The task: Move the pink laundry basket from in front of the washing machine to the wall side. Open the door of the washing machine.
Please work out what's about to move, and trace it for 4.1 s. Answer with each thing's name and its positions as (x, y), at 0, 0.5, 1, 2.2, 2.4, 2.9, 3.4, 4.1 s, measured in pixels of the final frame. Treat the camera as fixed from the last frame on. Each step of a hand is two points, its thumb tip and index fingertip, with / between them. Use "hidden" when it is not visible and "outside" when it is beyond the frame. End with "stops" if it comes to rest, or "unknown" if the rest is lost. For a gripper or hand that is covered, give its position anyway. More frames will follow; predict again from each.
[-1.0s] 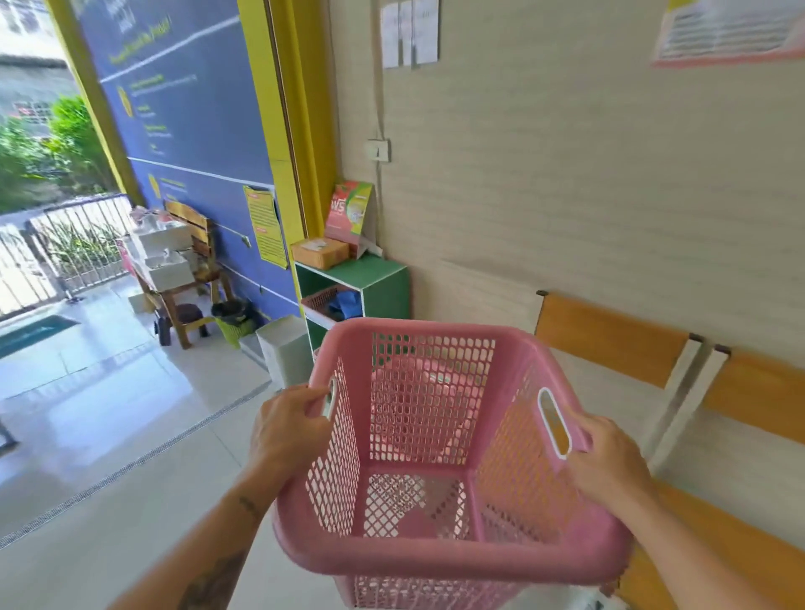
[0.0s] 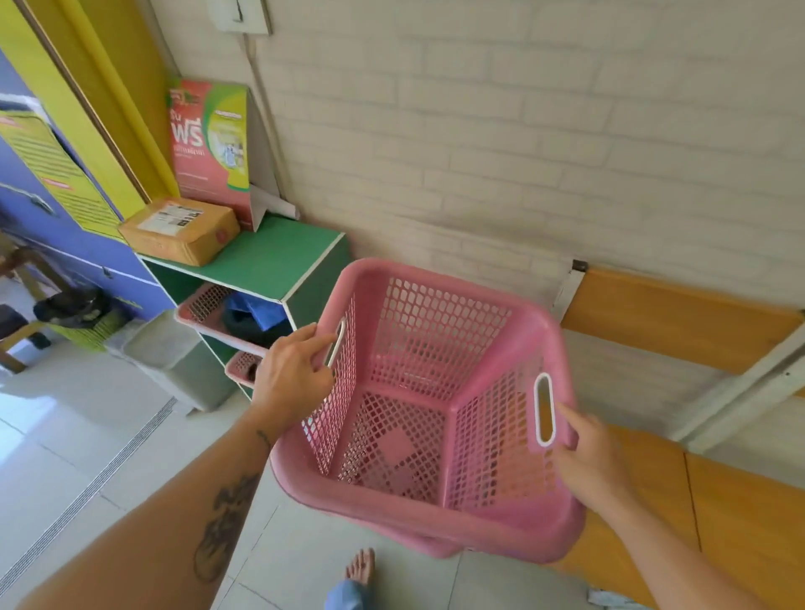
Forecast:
pink laundry basket: (425, 413) (388, 415) (388, 417) hidden hidden hidden hidden hidden
left hand: (318, 366)/(338, 337) (311, 396)/(332, 375) (333, 400)/(350, 394) unknown
right hand: (562, 453)/(554, 403) (474, 462)/(484, 429) (457, 456)/(469, 435) unknown

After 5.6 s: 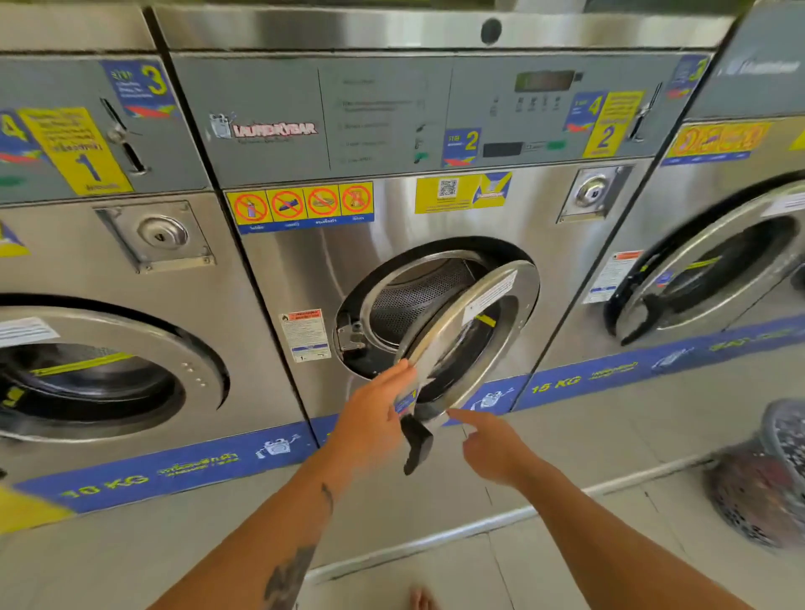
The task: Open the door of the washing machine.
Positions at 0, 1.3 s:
round steel washing machine door: (467, 340) (592, 386)
left hand: (393, 405)/(413, 362) (724, 465)/(655, 405)
right hand: (474, 437)/(450, 406) (713, 374)/(682, 319)

